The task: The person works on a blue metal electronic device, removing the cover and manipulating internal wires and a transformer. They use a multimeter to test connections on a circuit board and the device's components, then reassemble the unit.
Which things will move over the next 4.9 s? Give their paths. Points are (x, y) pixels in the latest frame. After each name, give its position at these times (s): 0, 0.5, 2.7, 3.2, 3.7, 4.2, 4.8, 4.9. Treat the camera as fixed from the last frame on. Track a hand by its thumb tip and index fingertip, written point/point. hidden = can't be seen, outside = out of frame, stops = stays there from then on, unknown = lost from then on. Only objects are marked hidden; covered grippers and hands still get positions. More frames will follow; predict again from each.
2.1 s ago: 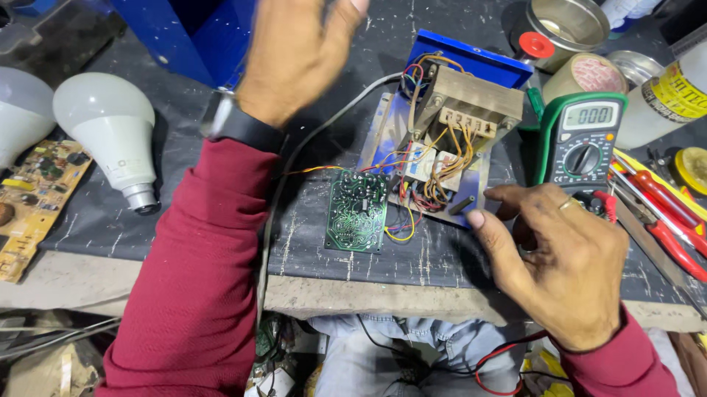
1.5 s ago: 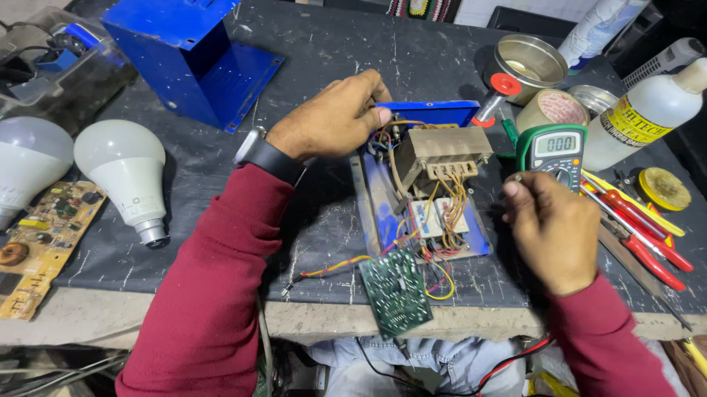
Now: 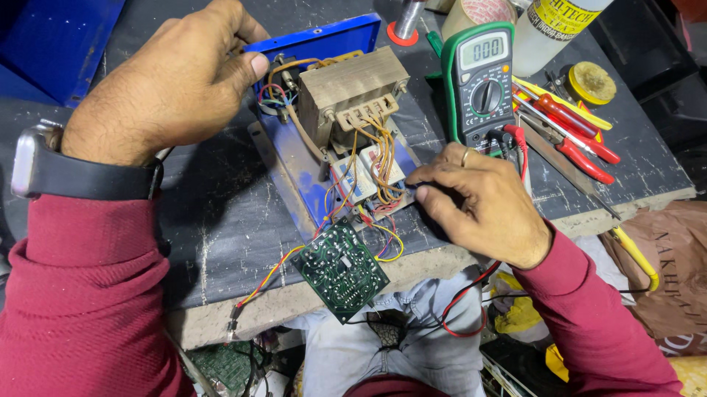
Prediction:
blue metal chassis with transformer: (337, 127) (328, 131) (365, 136) (308, 132) (261, 135) (253, 134) (249, 140) (249, 140)
green circuit board: (340, 270) (340, 270) (340, 270) (340, 270) (340, 270) (340, 270) (406, 236) (406, 236)
left hand: (258, 67)/(250, 46) (252, 66)/(239, 45) (306, 46)/(304, 70) (239, 52)/(214, 98) (175, 81)/(154, 116) (164, 56)/(166, 93) (145, 48)/(138, 47) (153, 50)/(144, 51)
right hand: (429, 195)/(417, 180) (403, 199)/(412, 184) (617, 173)/(635, 167) (405, 198)/(425, 172) (410, 136)/(406, 128) (397, 133)/(403, 120) (437, 252)/(478, 179) (432, 268)/(475, 190)

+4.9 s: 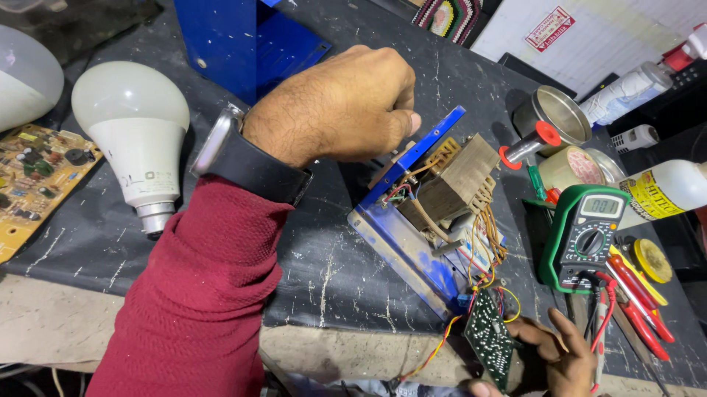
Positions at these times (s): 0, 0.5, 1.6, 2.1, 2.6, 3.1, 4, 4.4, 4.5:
blue metal chassis with transformer: (435, 206) (435, 206) (420, 197) (435, 193) (441, 192) (432, 193) (424, 208) stops
green circuit board: (489, 340) (504, 335) (488, 343) stops
left hand: (413, 122)/(395, 116) (413, 162)/(423, 126) (361, 177)/(367, 149) (368, 175)/(372, 139) (376, 200)/(364, 156) (390, 224)/(377, 173) stops
right hand: (490, 381)/(554, 321) (529, 375)/(561, 293) (391, 302)/(393, 232) (400, 265)/(405, 193) (397, 278)/(383, 217) (434, 231)/(433, 204) (442, 198)/(416, 172) (437, 196)/(420, 167) (443, 190)/(435, 155)

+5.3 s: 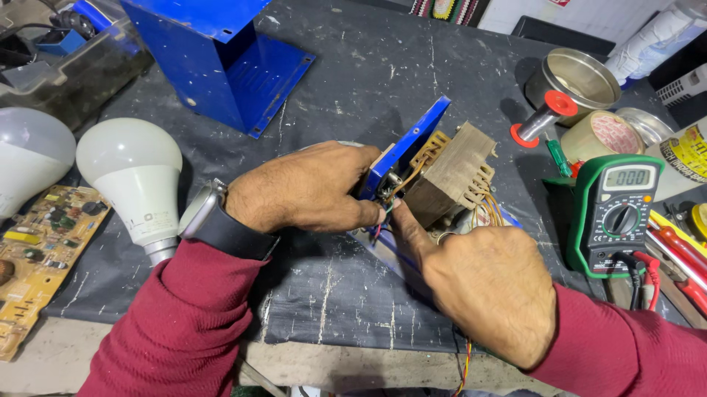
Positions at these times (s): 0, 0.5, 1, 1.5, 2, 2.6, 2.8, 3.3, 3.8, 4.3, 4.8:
left hand: (379, 218)/(378, 177) (376, 215)/(382, 176) (370, 212)/(375, 186) (372, 221)/(378, 190) (377, 223)/(382, 191) (385, 222)/(372, 186) (382, 224)/(379, 186) (377, 225)/(384, 188) (369, 217)/(382, 189) (377, 240)/(384, 190) (367, 236)/(371, 191)
right hand: (444, 265)/(399, 198) (437, 254)/(395, 202) (432, 255)/(394, 199) (431, 250)/(390, 188) (416, 237)/(398, 199) (420, 237)/(396, 193) (426, 238)/(406, 200) (458, 260)/(403, 207) (544, 259)/(551, 199) (620, 181)/(611, 171) (600, 233)/(597, 229)

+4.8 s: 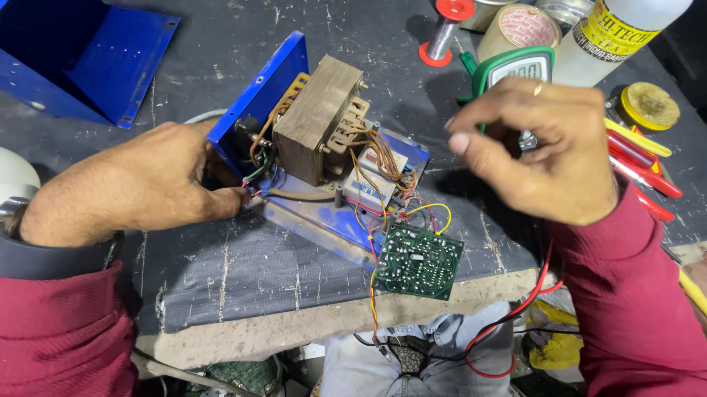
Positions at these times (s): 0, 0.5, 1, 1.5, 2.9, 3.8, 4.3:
blue metal chassis with transformer: (318, 143) (309, 148) (306, 145) (305, 141) (292, 145) stops
right hand: (460, 140)/(462, 136) (413, 222)/(405, 209) (410, 209)/(407, 202) (418, 208)/(414, 201) (419, 212)/(417, 203) stops

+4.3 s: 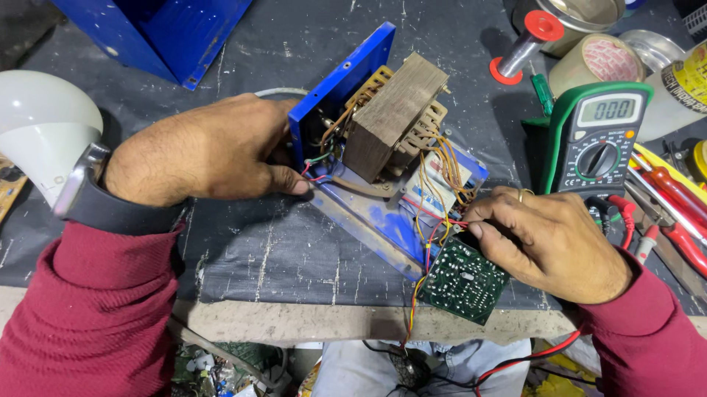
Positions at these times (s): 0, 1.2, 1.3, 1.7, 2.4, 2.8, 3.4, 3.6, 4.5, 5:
blue metal chassis with transformer: (389, 143) (387, 149) (391, 149) (387, 162) (388, 153) (392, 146) stops
green circuit board: (464, 281) (464, 281) (464, 281) (464, 281) (464, 281) (464, 281) (493, 280) (517, 279) (514, 259) (512, 245)
left hand: (313, 189)/(313, 138) (316, 197)/(315, 135) (316, 187)/(306, 141) (311, 184)/(307, 146) (321, 190)/(317, 140) (308, 164)/(304, 129) (363, 216)/(324, 195) (359, 230)/(323, 205) (382, 246)/(401, 210) (407, 236)/(423, 217)
right hand: (478, 233)/(475, 222) (484, 235)/(475, 221) (484, 236)/(476, 222) (485, 235)/(477, 225) (484, 229)/(477, 223) (514, 248)/(541, 204) (515, 311)/(535, 229) (552, 298)/(533, 220) (556, 266)/(523, 221) (550, 239)/(521, 215)

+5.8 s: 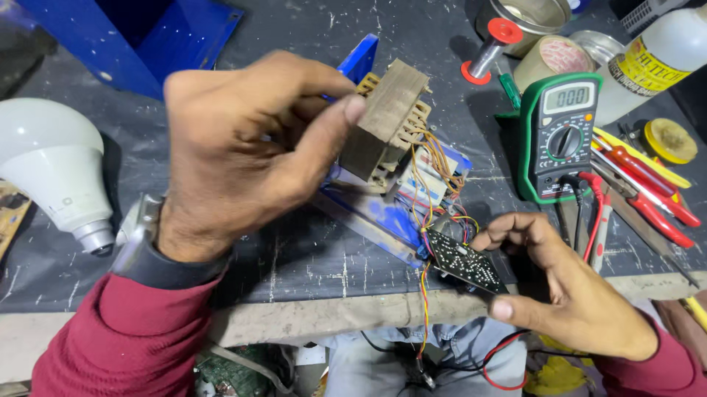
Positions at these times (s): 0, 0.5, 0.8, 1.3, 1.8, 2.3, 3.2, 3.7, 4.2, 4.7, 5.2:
green circuit board: (465, 261) (462, 268) (470, 266) (459, 268) (455, 267) (462, 264) (466, 267) (452, 269) stops
yellow transformer wire: hidden (419, 170) (419, 170) (419, 170) (432, 212) (396, 183) (409, 211) (404, 200) (399, 194) (387, 159) (387, 147)
left hand: (353, 109)/(343, 106) (373, 157)/(368, 147) (398, 230)/(401, 210) (382, 212)/(395, 198) (404, 201)/(432, 183) (404, 180)/(412, 163) (392, 217)/(408, 198) (397, 210)/(406, 195) (397, 204)/(410, 185) (388, 167)/(387, 150) (385, 154)/(385, 137)
right hand: (486, 300)/(485, 229) (467, 312)/(513, 244) (479, 308)/(525, 239) (464, 308)/(515, 248) (453, 305)/(515, 253) (448, 290)/(527, 266) (454, 293)/(519, 246) (449, 310)/(507, 258) (449, 313)/(492, 251) (477, 278)/(501, 254) (485, 217)/(479, 205)

